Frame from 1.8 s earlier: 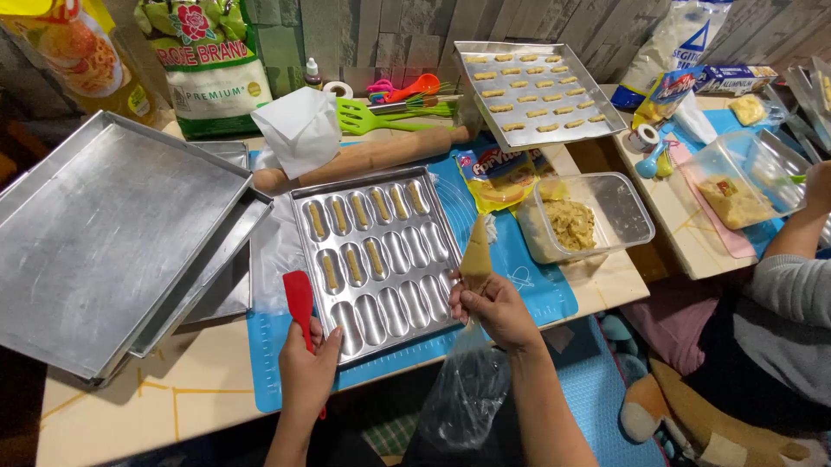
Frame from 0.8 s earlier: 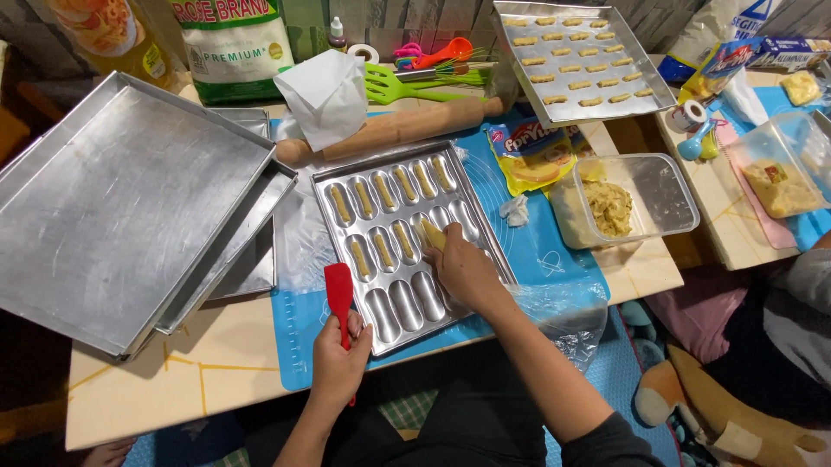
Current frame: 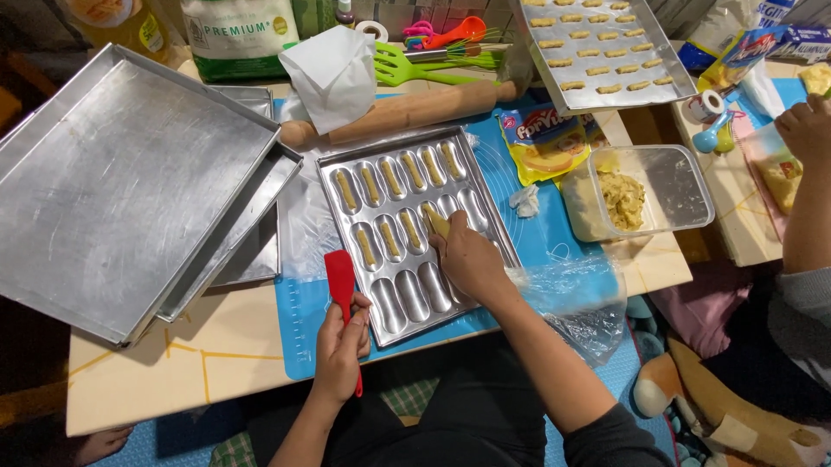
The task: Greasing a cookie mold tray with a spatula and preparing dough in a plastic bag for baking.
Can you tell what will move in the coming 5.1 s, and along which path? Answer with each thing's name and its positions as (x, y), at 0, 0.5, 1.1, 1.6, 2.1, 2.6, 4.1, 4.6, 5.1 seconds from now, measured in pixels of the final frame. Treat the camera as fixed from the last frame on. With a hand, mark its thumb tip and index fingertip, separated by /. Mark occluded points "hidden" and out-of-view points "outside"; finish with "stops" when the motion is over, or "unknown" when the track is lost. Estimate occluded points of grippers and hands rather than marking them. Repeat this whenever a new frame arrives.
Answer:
red silicone spatula: (344, 297) (346, 295) (354, 290) (354, 290) (359, 287) (381, 259) (393, 173) (367, 156) (368, 176)
clear plastic piping bag with dough: (444, 230) (444, 232) (444, 236) (445, 240) (448, 244) (453, 250) (482, 274) (477, 243) (456, 220)
left hand: (362, 317)/(373, 302) (356, 309)/(373, 311) (360, 307)/(378, 306) (355, 304)/(381, 293) (354, 306)/(377, 315) (369, 274)/(375, 252) (422, 209)/(426, 211) (358, 166)/(368, 140) (354, 193)/(363, 168)
right hand: (434, 235)/(451, 232) (435, 236)/(453, 236) (436, 243)/(456, 241) (440, 249)/(458, 246) (442, 254)/(458, 254) (449, 260)/(463, 262) (476, 282)/(492, 283) (465, 250)/(481, 247) (448, 229)/(469, 234)

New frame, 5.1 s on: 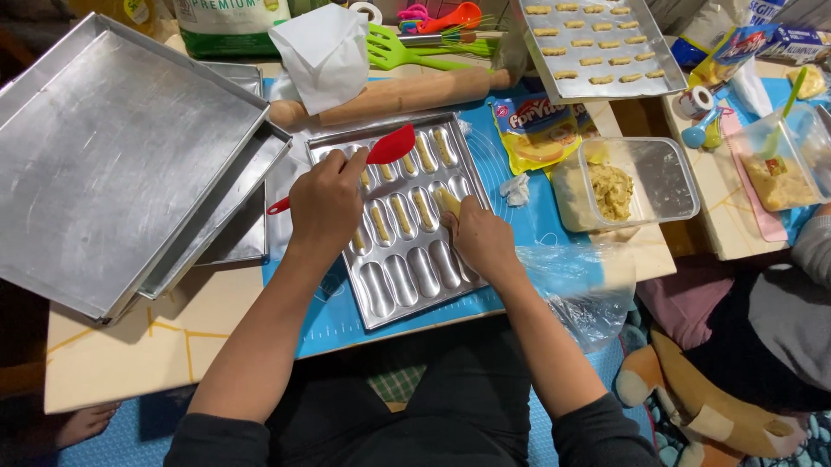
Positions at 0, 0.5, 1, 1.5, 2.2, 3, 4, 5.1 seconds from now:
red silicone spatula: (366, 160) (373, 166) (374, 168) (376, 170) (379, 173) (404, 185) (450, 131) (363, 149)
clear plastic piping bag with dough: (453, 206) (451, 206) (451, 208) (451, 212) (456, 220) (461, 227) (463, 234) (507, 228)
left hand: (351, 177)/(361, 151) (359, 184)/(368, 158) (364, 189)/(370, 160) (366, 190)/(372, 162) (366, 194)/(374, 165) (386, 183)/(404, 178) (457, 190)/(455, 183) (361, 148)/(362, 142)
right hand: (444, 216)/(466, 221) (443, 215)/(465, 220) (444, 217)/(466, 222) (449, 222)/(467, 227) (461, 231)/(470, 238) (472, 238)/(473, 237) (475, 246)/(477, 245) (506, 231)/(513, 243)

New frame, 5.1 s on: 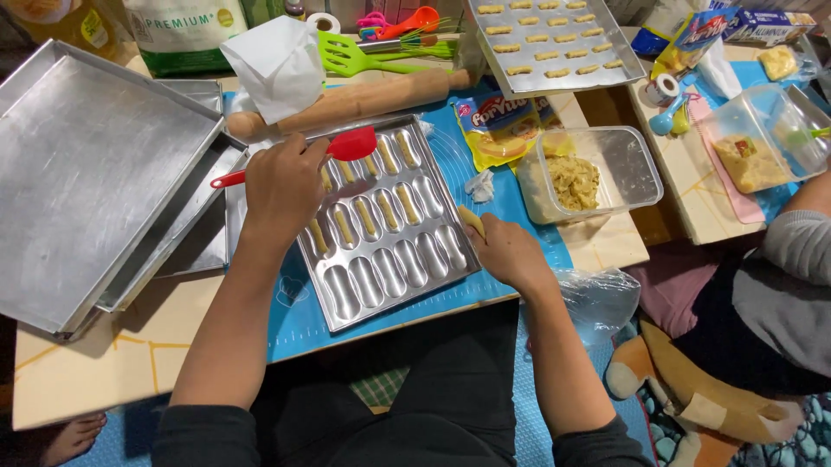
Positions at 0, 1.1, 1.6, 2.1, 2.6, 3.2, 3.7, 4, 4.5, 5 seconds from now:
red silicone spatula: (325, 153) (311, 150) (318, 153) (320, 156) (330, 160) (339, 170) (388, 175) (398, 167) (413, 130) (417, 131)
clear plastic piping bag with dough: (475, 224) (426, 196) (422, 194) (422, 198) (425, 203) (428, 210) (433, 214) (433, 214) (438, 220) (454, 230)
left hand: (321, 151)/(323, 146) (311, 153)/(310, 139) (315, 158)/(314, 144) (320, 158)/(318, 148) (326, 163)/(328, 155) (337, 165)/(338, 161) (382, 179)/(405, 169) (391, 182)/(410, 172) (421, 173)/(426, 177) (428, 169)/(435, 178)
right hand: (473, 228)/(484, 239) (432, 201)/(440, 209) (427, 202)/(438, 208) (426, 208)/(440, 212) (439, 212)/(442, 216) (447, 216)/(445, 218) (452, 221)/(449, 224) (455, 227)/(451, 226) (455, 226)/(453, 229) (464, 238)/(467, 241)

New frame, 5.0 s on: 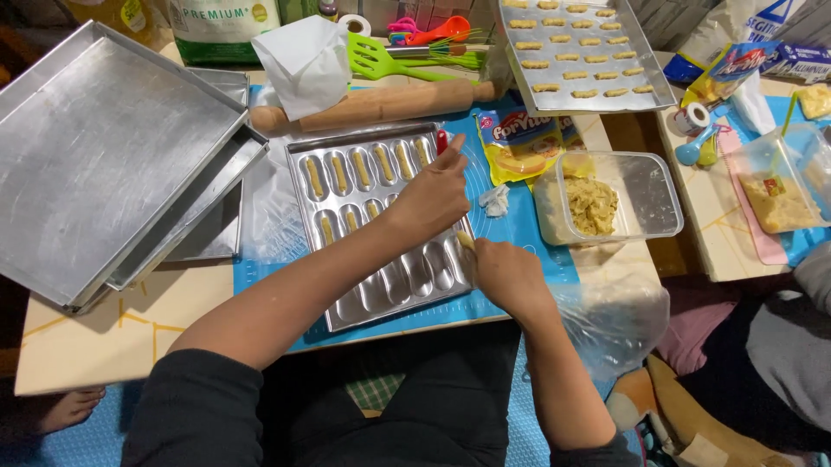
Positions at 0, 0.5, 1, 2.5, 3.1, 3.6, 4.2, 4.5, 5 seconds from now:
red silicone spatula: (441, 145) (320, 136) (304, 122) (318, 137) (307, 131) (308, 245) (343, 243) stops
clear plastic piping bag with dough: (470, 245) (518, 226) (505, 227) (500, 230) (509, 225) (481, 237) (499, 228) (527, 226) (508, 231)
metal cookie mold tray with oval cavities: (380, 224) (380, 224) (380, 224) (380, 224) (380, 224) (386, 225) (401, 214) stops
left hand: (449, 183)/(455, 192) (313, 144)/(325, 118) (301, 138)/(298, 111) (293, 161)/(308, 129) (298, 143)/(303, 125) (320, 262)/(311, 263) (348, 260)/(336, 254) stops
right hand: (480, 254)/(482, 256) (514, 224)/(514, 233) (502, 228)/(507, 223) (498, 237)/(504, 222) (508, 223)/(504, 226) (458, 245)/(477, 239) (484, 232)/(494, 224) (504, 226)/(519, 219) (489, 235)/(502, 227)

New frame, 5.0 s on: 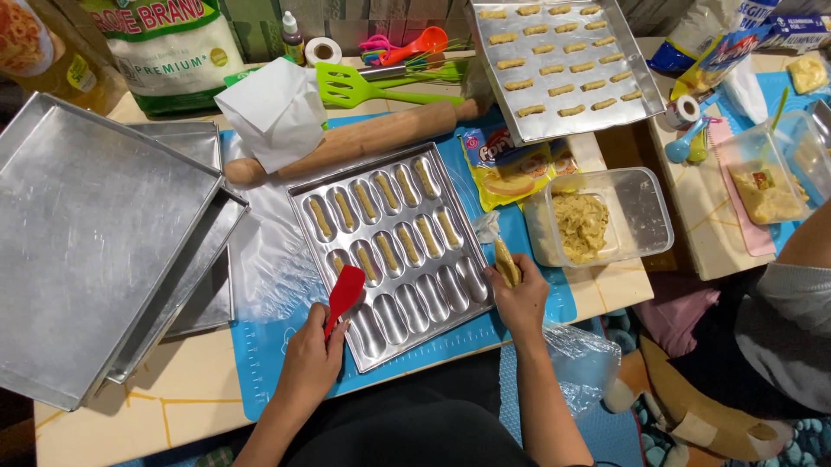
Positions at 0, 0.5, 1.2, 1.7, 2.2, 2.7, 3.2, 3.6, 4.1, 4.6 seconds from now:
red silicone spatula: (338, 307) (294, 288) (287, 262) (292, 269) (304, 277) stops
clear plastic piping bag with dough: (508, 266) (524, 266) (419, 337) (415, 347) (393, 334) (381, 325) (379, 324) (381, 326) (383, 331) (384, 335)
left hand: (344, 323)/(332, 319) (309, 307)/(293, 303) (284, 272)/(284, 264) (288, 278)/(289, 271) (297, 283)/(302, 281) stops
right hand: (489, 272)/(501, 262) (505, 273)/(512, 260) (417, 351)/(406, 324) (408, 355)/(408, 343) (393, 346)/(404, 340) (389, 336)/(398, 339) (393, 335)/(399, 338) (397, 337)/(401, 340) (402, 339)/(405, 347) (410, 337)/(409, 348)

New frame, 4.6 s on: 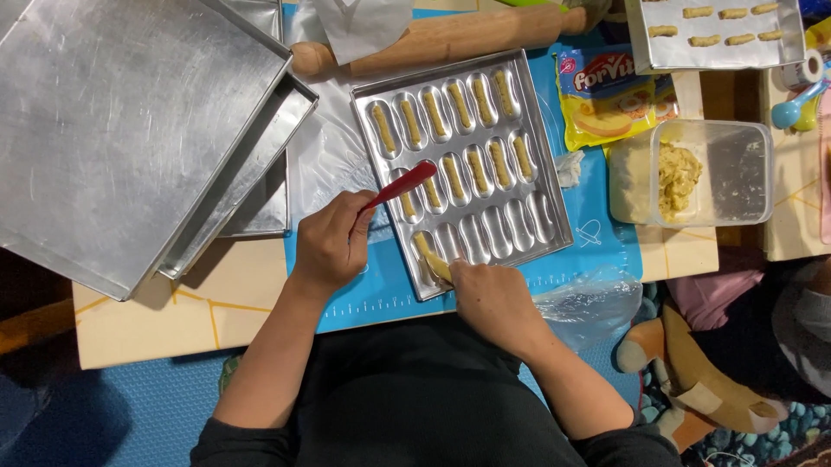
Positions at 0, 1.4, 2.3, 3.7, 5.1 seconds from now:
red silicone spatula: (387, 195) (375, 251) (405, 221) (422, 249) (382, 218)
clear plastic piping bag with dough: (441, 269) (448, 281) (478, 287) (497, 260) (480, 246)
left hand: (375, 205)/(378, 200) (375, 239)/(392, 242) (416, 248)/(415, 258) (409, 257)/(413, 263) (366, 226)/(379, 238)
right hand: (469, 276)/(466, 287) (477, 283)/(480, 300) (476, 293)/(487, 303) (485, 259)/(483, 272) (478, 257)/(486, 255)

